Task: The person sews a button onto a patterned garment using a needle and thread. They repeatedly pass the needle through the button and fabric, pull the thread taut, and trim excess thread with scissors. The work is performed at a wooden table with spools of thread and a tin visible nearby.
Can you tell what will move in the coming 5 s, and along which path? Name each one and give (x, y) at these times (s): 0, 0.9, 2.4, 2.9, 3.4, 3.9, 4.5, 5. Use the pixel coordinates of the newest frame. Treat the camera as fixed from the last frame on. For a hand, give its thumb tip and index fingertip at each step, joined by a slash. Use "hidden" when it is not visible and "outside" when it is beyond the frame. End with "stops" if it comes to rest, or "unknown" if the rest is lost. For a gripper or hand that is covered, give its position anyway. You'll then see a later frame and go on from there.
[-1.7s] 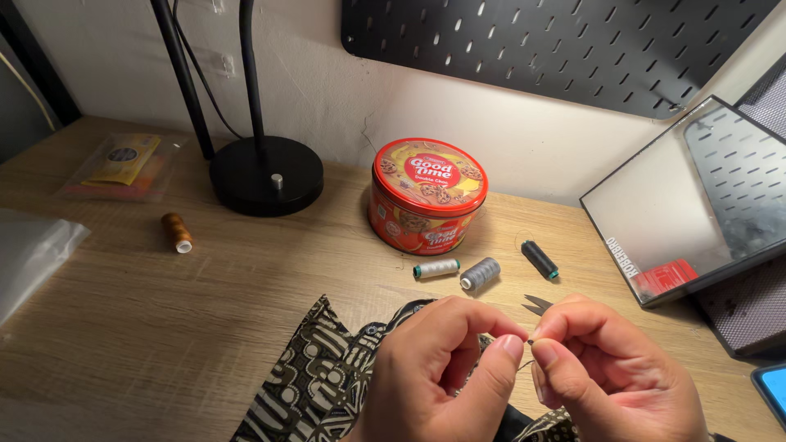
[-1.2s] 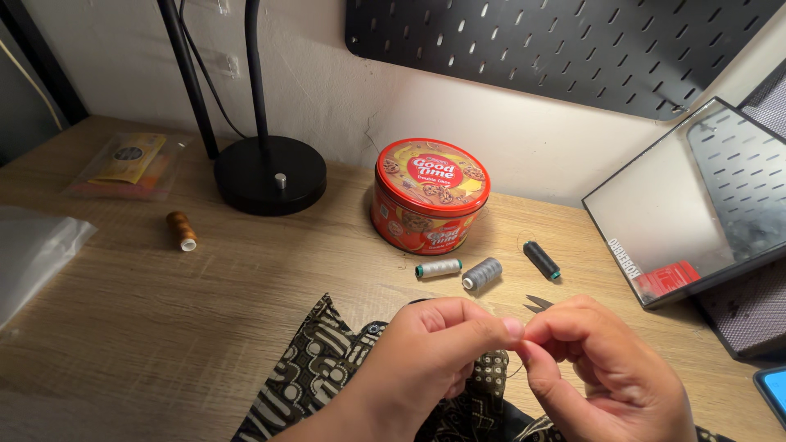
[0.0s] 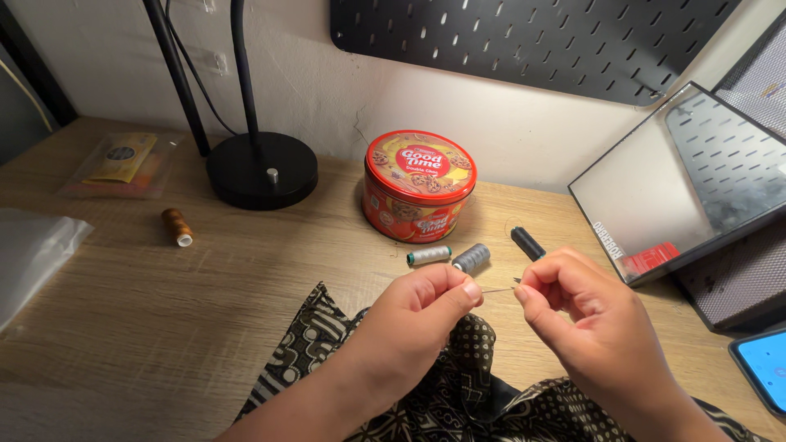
dark patterned batik shirt: (473, 399) (473, 399) outside (490, 433) (489, 415) (483, 386) (489, 386) (511, 378)
blue thread snips: (518, 281) (518, 281) (518, 281) (518, 281) (518, 281) (518, 281) (518, 281) (541, 279)
sewing needle with thread: (496, 290) (472, 282) hidden hidden (517, 301) (501, 291) (500, 288) hidden
left hand: (477, 291)/(477, 306) (475, 301)/(471, 311) (456, 321)/(449, 323) (429, 302)/(434, 276) (473, 341)/(465, 343) (474, 330)/(459, 331) (471, 332)/(457, 334) (468, 318)/(462, 302)
right hand: (522, 298)/(524, 296) (615, 247)/(610, 245) (471, 316)/(472, 322) (504, 317)/(503, 326) (530, 340)/(535, 349) (501, 346)/(498, 327) (518, 321)/(514, 314) (544, 293)/(550, 284)

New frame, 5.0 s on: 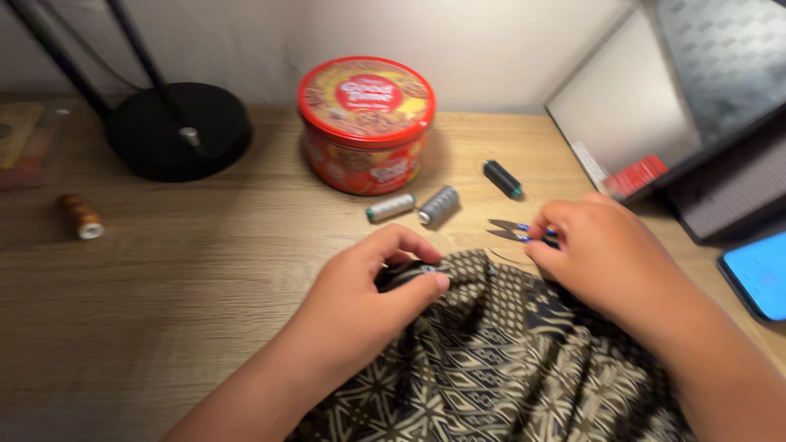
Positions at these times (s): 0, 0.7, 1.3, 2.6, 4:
dark patterned batik shirt: (491, 356) (506, 395) (505, 409) (501, 423) (507, 430)
blue thread snips: (526, 233) (524, 267) (554, 296) (498, 293) (525, 304)
left hand: (440, 287)/(434, 268) (448, 269)/(449, 276) (476, 311)/(482, 282) (450, 279)/(449, 275) (484, 293)/(473, 292)
right hand: (530, 246)/(537, 235) (522, 287)/(515, 263) (525, 305)/(521, 278) (505, 311)/(501, 299) (513, 317)/(517, 311)

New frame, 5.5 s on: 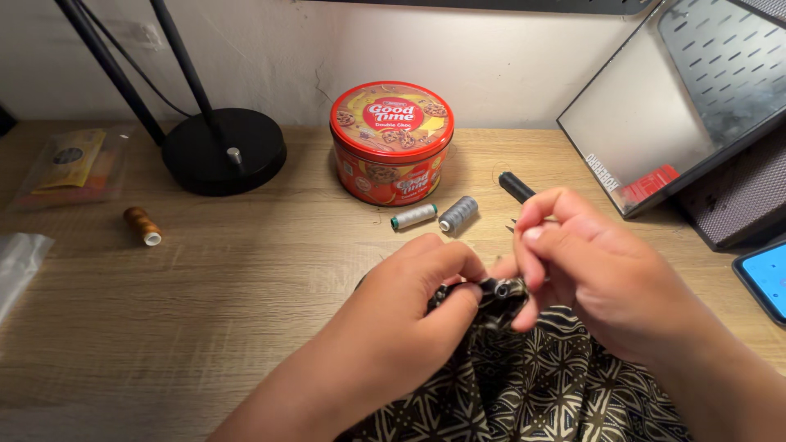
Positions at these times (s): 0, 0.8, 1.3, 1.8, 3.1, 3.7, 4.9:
dark patterned batik shirt: (522, 374) (527, 365) (510, 360) (522, 367) (502, 375) (499, 375) (477, 368)
sewing needle with thread: (521, 231) (513, 274) (513, 282) (502, 302) (509, 304) (505, 303) (479, 300)
left hand: (476, 296)/(474, 289) (476, 295)/(472, 300) (474, 305)/(470, 310) (481, 319)/(467, 310) (485, 319)/(487, 321) (480, 321)/(483, 321) (472, 303)/(462, 309)
right hand: (538, 222)/(523, 225) (526, 274)/(517, 274) (532, 283)/(524, 270) (524, 305)/(516, 304) (537, 312)/(526, 320) (532, 314)/(525, 320) (492, 314)/(489, 284)

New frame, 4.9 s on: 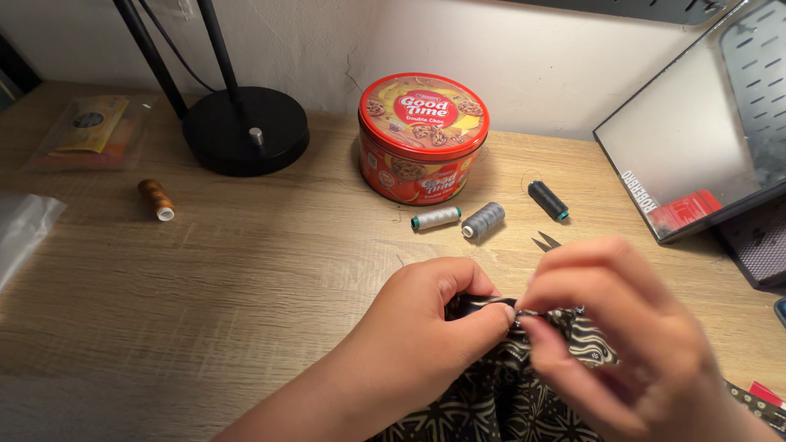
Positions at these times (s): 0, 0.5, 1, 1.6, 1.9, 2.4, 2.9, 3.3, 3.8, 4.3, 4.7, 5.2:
dark patterned batik shirt: (510, 387) (507, 391) (559, 371) (524, 378) (520, 378) (517, 380) (525, 382) (564, 386) (557, 392) (564, 396) (567, 392) (560, 392)
sewing needle with thread: (518, 314) (512, 314) (517, 310) (522, 305) (523, 306) (519, 307) (519, 312) (524, 310) (529, 307) (533, 305) (557, 259) (552, 273)
left hand: (509, 316)/(495, 321) (507, 315)/(498, 319) (500, 307)/(488, 311) (512, 312)/(492, 315) (513, 315)/(489, 309) (510, 317)/(481, 309) (516, 319)/(490, 309) (523, 332)/(512, 314) (526, 334)/(517, 314) (528, 339)/(527, 316) (532, 348)/(524, 329) (524, 340)/(511, 338)
right hand: (531, 331)/(533, 299) (535, 331)/(531, 300) outside/(754, 280) (555, 336)/(546, 302) (549, 340)/(543, 309) (544, 336)/(537, 307) (535, 328)/(553, 313) (580, 286)/(551, 258) (545, 343)/(550, 305) (554, 291)/(542, 299) (603, 232)/(584, 242) (585, 259)/(567, 257)

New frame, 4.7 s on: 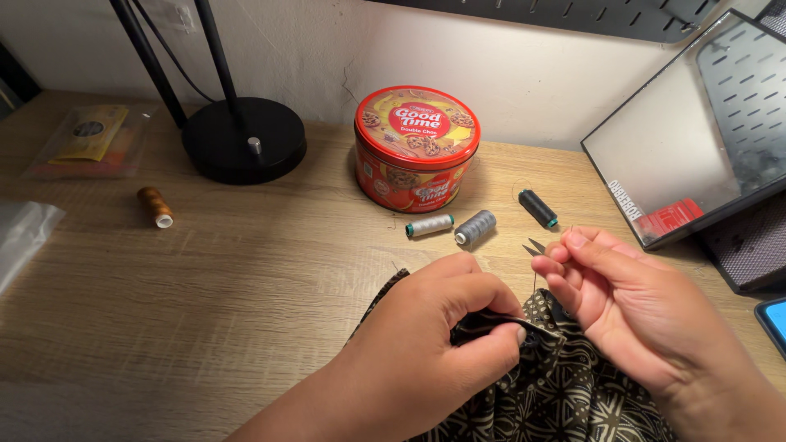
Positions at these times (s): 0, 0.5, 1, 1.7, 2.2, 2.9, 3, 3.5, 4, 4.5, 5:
dark patterned batik shirt: (547, 387) (541, 387) (537, 394) (535, 394) (531, 400) (522, 402) (523, 402) (523, 393) (525, 399) (518, 392) (515, 394)
sewing needle with thread: (542, 262) (536, 275) (528, 324) (534, 325) (535, 327) (533, 326) (533, 324) (537, 322) (539, 328) (532, 321) (530, 325)
left hand: (513, 345)/(507, 328) (506, 338)/(495, 337) (506, 342)/(493, 341) (510, 344)/(509, 339) (517, 348)/(522, 336) (511, 344)/(517, 341) (513, 342)/(517, 341) (512, 340)/(527, 335) (513, 342)/(517, 336) (508, 331)/(509, 332) (511, 338)/(502, 337)
right hand: (584, 235)/(566, 245) (567, 261)/(550, 259) (553, 328)/(541, 327) (560, 339)/(549, 340) (563, 338)/(554, 343) (562, 337)/(553, 343) (561, 334)/(552, 344) (565, 334)/(556, 340) (560, 341)/(553, 342) (551, 329)/(541, 317) (543, 334)/(532, 320)

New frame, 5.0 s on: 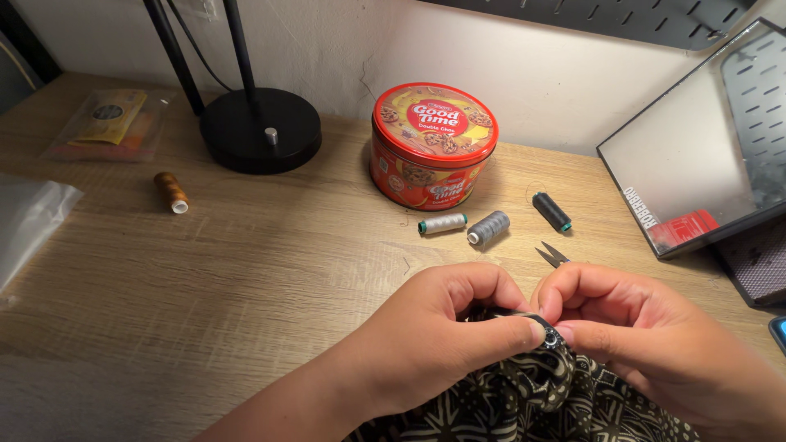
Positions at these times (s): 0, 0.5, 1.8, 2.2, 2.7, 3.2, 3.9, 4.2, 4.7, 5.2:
dark patterned batik shirt: (534, 393) (509, 385) (504, 383) (506, 383) (505, 390) (519, 383) (553, 389) (555, 398) (558, 393) (551, 394)
sewing needle with thread: (549, 325) (525, 314) (520, 310) (520, 312) (514, 311) (522, 311) (533, 311) (532, 320) (559, 262) (557, 278)
left hand: (538, 336)/(526, 335) (512, 316)/(506, 313) (502, 309)/(484, 304) (505, 315)/(484, 305) (506, 319)/(484, 306) (504, 309)/(490, 299) (524, 339)/(522, 325) (523, 344)/(523, 326) (527, 346)/(518, 334) (519, 333)/(505, 329)
right hand: (562, 335)/(550, 321) (546, 338)/(542, 309) (549, 335)/(542, 313) (543, 337)/(535, 312) (532, 340)/(530, 318) (537, 341)/(554, 314) (549, 301)/(530, 310) (541, 317)/(529, 315) (609, 238)/(594, 249) (580, 272)/(565, 272)

